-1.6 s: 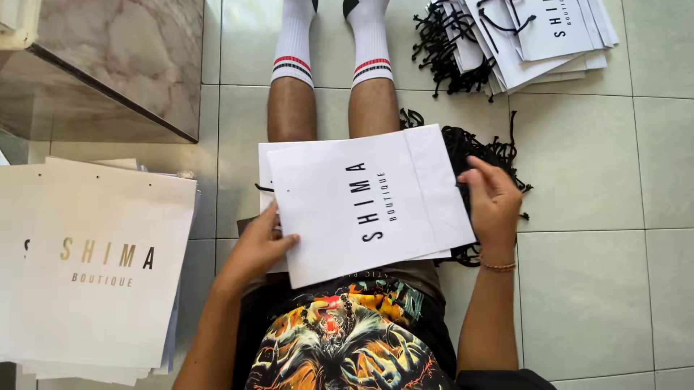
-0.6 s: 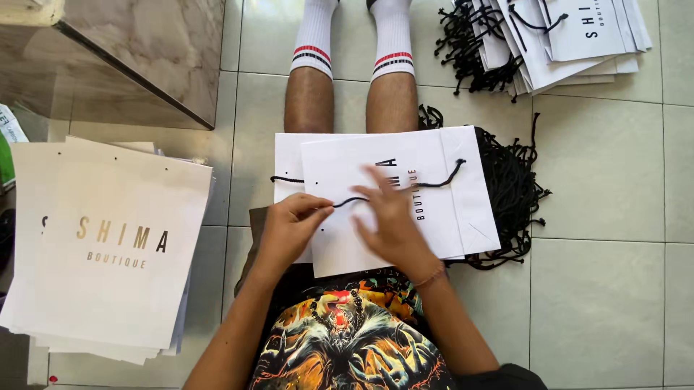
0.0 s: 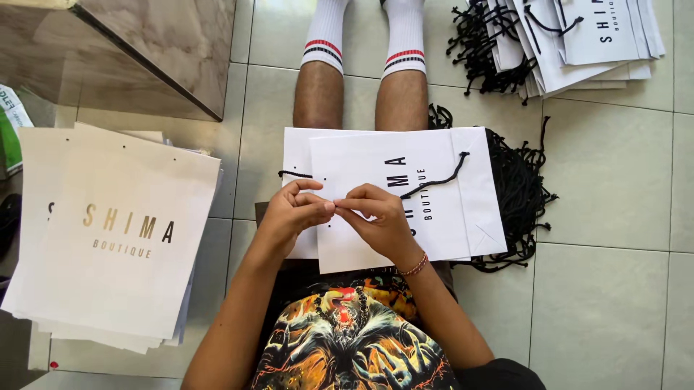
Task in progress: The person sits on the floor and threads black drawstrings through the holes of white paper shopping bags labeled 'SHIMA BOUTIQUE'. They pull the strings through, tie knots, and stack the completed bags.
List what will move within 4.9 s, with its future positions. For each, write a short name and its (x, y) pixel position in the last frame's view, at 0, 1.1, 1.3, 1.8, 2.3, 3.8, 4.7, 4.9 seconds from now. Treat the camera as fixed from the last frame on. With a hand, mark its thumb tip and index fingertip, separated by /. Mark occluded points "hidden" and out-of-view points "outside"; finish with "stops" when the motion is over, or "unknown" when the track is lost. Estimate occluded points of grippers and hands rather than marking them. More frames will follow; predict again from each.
black drawstring: (412, 192) (411, 185) (410, 186) (311, 185) (343, 188) (348, 192) (445, 180) (385, 166)
left hand: (330, 207)/(320, 188) (326, 183)/(325, 174) (326, 183)/(328, 183) (247, 162)/(254, 164) (331, 186)/(334, 173) (349, 198)/(347, 194) (330, 187)/(316, 165) (326, 183)/(322, 167)
right hand: (338, 207)/(334, 204) (336, 190)/(330, 182) (339, 193)/(331, 184) (333, 199)/(333, 180) (357, 187)/(348, 181) (356, 189)/(352, 190) (556, 199)/(564, 187) (405, 202)/(412, 185)

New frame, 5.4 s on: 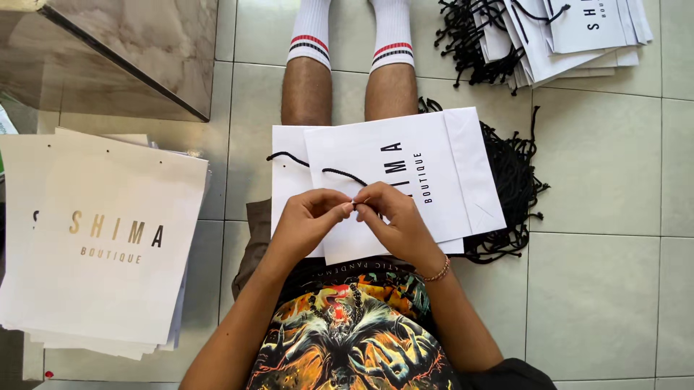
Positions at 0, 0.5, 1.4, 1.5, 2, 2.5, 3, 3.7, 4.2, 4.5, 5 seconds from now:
black drawstring: (351, 178) (357, 178) (372, 185) (371, 186) (371, 189) (370, 181) (331, 206) (336, 200) (339, 199) (342, 206) (346, 203)
left hand: (353, 207)/(350, 198) (347, 209)/(344, 202) (325, 219)/(323, 211) (323, 212)/(326, 209) (335, 219)/(333, 220) (340, 226)/(334, 204) (306, 200)/(322, 204) (330, 207)/(339, 197) (345, 212)/(342, 206) (337, 213)/(340, 216) (348, 215)/(348, 210)
right hand: (356, 207)/(355, 201) (348, 207)/(346, 204) (333, 217)/(334, 217) (329, 227)/(333, 220) (343, 221)/(335, 218) (349, 218)/(343, 213) (331, 231)/(331, 184) (341, 212)/(342, 203) (343, 213)/(336, 200) (350, 212)/(351, 218) (358, 204)/(352, 203)

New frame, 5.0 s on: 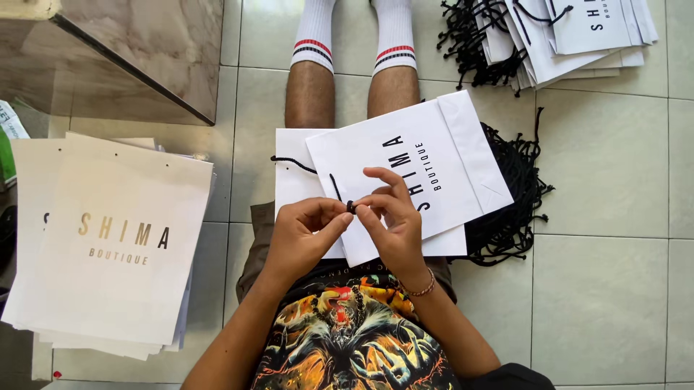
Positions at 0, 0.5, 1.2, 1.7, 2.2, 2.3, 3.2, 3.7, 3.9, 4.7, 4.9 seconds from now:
white SHIMA paper bag: (409, 177) (409, 177) (405, 176) (407, 161) (397, 152) (396, 150) (566, 18) stops
white SHIMA paper bag: (295, 179) (295, 179) (295, 179) (295, 179) (295, 179) (295, 179) (391, 195) (380, 192) (388, 194) (409, 197) (409, 197)
black drawstring: (348, 206) (346, 209) (338, 212) (307, 166) (337, 183) (331, 176) (519, 11) stops
black drawstring: hidden hidden hidden hidden hidden hidden hidden hidden (481, 186) (433, 195) (428, 191)
left hand: (349, 217)/(350, 212) (352, 217)/(354, 211) (323, 190)/(322, 185) (264, 163)/(262, 166) (337, 204)/(338, 204) (327, 196)/(331, 198) (323, 188)/(306, 175) (306, 203)/(281, 175) (310, 201)/(287, 172) (353, 208)/(352, 195) (356, 210)/(355, 201)
right hand: (359, 207)/(353, 205) (363, 210)/(358, 209) (357, 228)/(339, 218) (375, 216)/(362, 214) (352, 233)/(351, 236) (343, 267)/(342, 266) (517, 137)/(525, 124) (488, 180)/(484, 168) (504, 172)/(503, 157) (373, 201)/(371, 198) (363, 215)/(356, 191)

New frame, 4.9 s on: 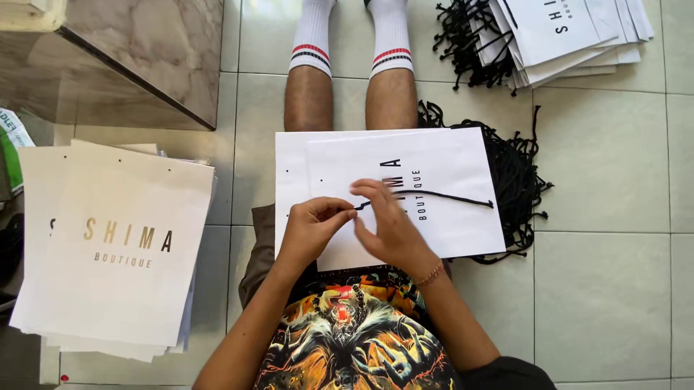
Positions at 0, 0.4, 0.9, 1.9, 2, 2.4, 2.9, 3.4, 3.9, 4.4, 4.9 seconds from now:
black drawstring: (423, 193) (415, 194) (413, 191) (411, 191) (413, 190) (406, 189) (344, 203) (336, 194) (346, 195) stops
left hand: (352, 213)/(351, 204) (341, 212)/(331, 194) (318, 196)/(304, 177) (320, 190)/(323, 187) (323, 189)/(325, 191) (317, 199)/(314, 199) (302, 180)/(316, 188) (326, 181)/(323, 177) (338, 197)/(341, 199) (344, 203)/(345, 198) (343, 196)/(345, 194)
right hand: (359, 218)/(351, 194) (343, 216)/(342, 210) (332, 183)/(333, 184) (332, 192)/(325, 185) (333, 194)/(326, 187) (342, 192)/(333, 184) (328, 207)/(326, 179) (346, 201)/(334, 199) (347, 197)/(350, 202) (357, 191)/(352, 191) (353, 191)/(350, 192)

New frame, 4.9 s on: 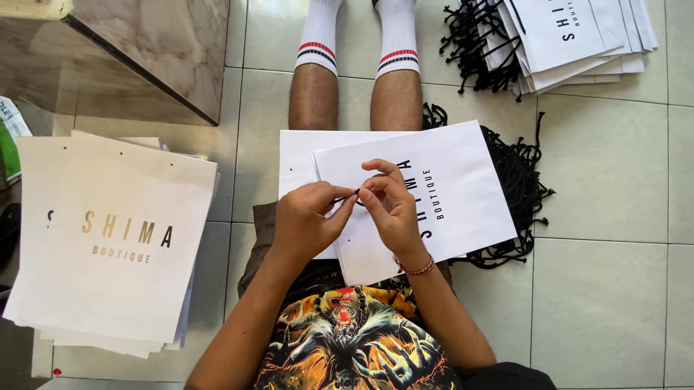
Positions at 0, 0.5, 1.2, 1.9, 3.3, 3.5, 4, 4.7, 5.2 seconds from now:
white SHIMA paper bag: (414, 200) (415, 200) (416, 191) (416, 191) (416, 187) (421, 181) stops
black drawstring: (357, 194) (360, 189) (359, 193) (370, 183) (382, 191) (381, 187) (344, 204) (350, 201) (351, 208)
left hand: (350, 195)/(353, 194) (341, 211)/(332, 180) (357, 209)/(359, 201) (341, 215)/(331, 203) (340, 223)/(335, 226) (346, 223)/(339, 208) (326, 201)/(338, 212) (356, 219)/(354, 212) (347, 215)/(352, 212)
right hand: (361, 191)/(358, 192) (374, 191)/(372, 184) (366, 209)/(364, 206) (348, 213)/(344, 213) (350, 224)/(345, 215) (357, 219)/(352, 210) (340, 232)/(338, 194) (357, 213)/(349, 204) (356, 214)/(354, 211)

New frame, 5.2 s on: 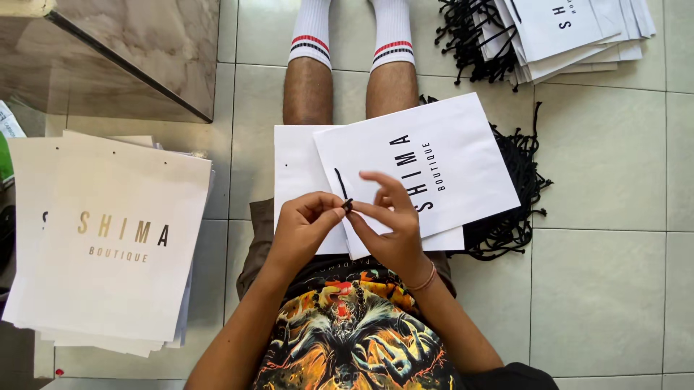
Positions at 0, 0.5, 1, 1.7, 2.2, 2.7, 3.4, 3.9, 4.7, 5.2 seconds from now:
white SHIMA paper bag: (416, 174) (416, 174) (416, 174) (394, 197) (368, 196) (394, 191) (394, 191) (394, 191) (396, 192) (400, 193)
black drawstring: (346, 203) (353, 217) (275, 172) stops
black drawstring: hidden hidden hidden hidden (477, 197) (388, 205) (377, 185) (397, 179) (402, 163) (401, 165)
left hand: (342, 210)/(347, 206) (358, 234)/(359, 224) (353, 199)/(340, 191) (262, 177)/(286, 180) (284, 207)/(276, 185) (377, 224)/(373, 182) (330, 197)/(329, 188) (339, 204)/(330, 185) (307, 184)/(303, 172) (307, 177)/(314, 173)
right hand: (350, 208)/(348, 205) (365, 220)/(360, 219) (373, 193)/(378, 177) (506, 171)/(497, 182) (478, 196)/(479, 187) (387, 213)/(386, 201) (414, 182)/(407, 180) (341, 210)/(341, 201) (323, 169)/(326, 171) (314, 189)/(319, 181)

